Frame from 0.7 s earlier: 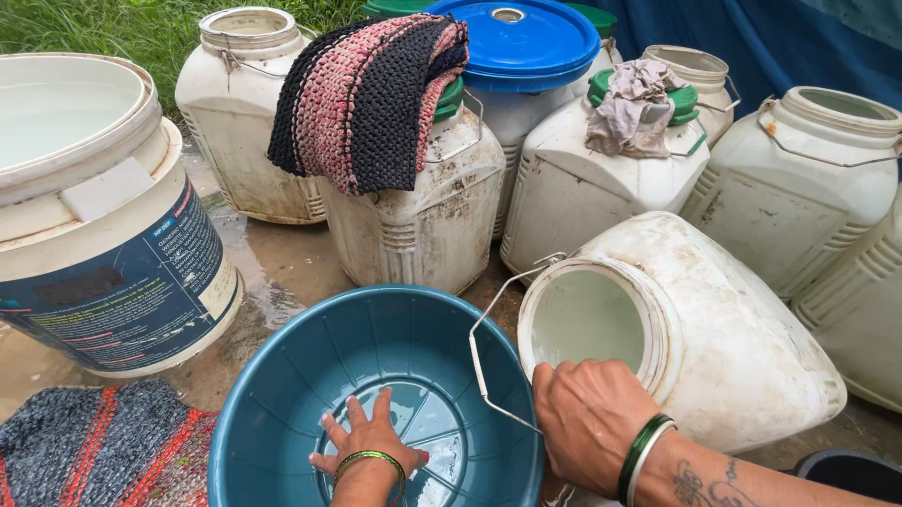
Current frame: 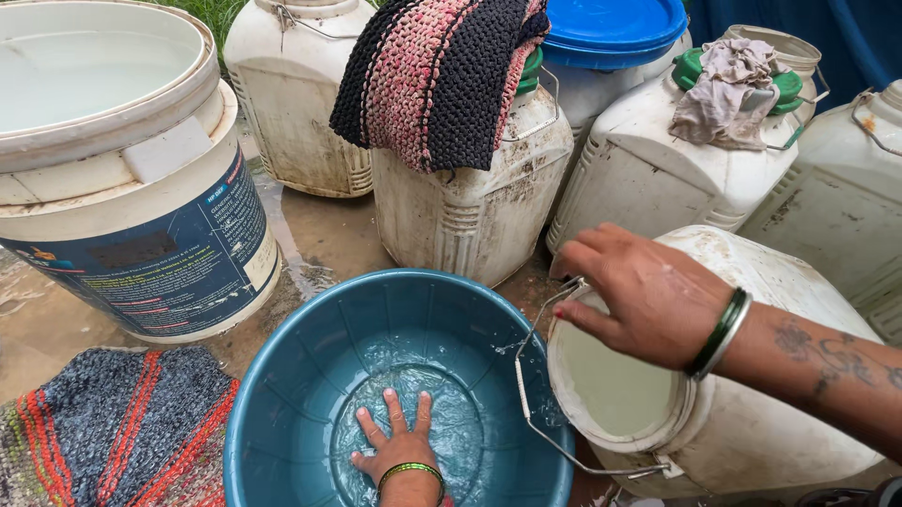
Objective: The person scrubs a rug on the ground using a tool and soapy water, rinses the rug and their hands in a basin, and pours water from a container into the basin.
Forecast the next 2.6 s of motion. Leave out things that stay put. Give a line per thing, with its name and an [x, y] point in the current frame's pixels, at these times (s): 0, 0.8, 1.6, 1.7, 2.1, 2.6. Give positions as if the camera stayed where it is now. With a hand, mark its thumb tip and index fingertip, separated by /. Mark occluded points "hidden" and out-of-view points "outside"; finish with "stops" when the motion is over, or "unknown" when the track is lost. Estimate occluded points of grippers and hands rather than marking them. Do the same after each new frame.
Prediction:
teal plastic basin: [399, 408] [399, 408] [399, 419] [406, 424] [418, 419] [375, 422]
open white jerrycan with wire handle: [719, 366] [742, 363] [741, 356] [746, 363] [740, 368] [699, 392]
left hand: [426, 484]/[424, 398] [461, 433]/[423, 392] [312, 373]/[311, 315] [306, 360]/[314, 316] [292, 340]/[318, 298] [272, 312]/[302, 269]
right hand: [568, 323]/[581, 284] [699, 207]/[707, 227] [612, 423]/[677, 395] [640, 422]/[703, 405] [649, 411]/[697, 401] [558, 448]/[601, 429]

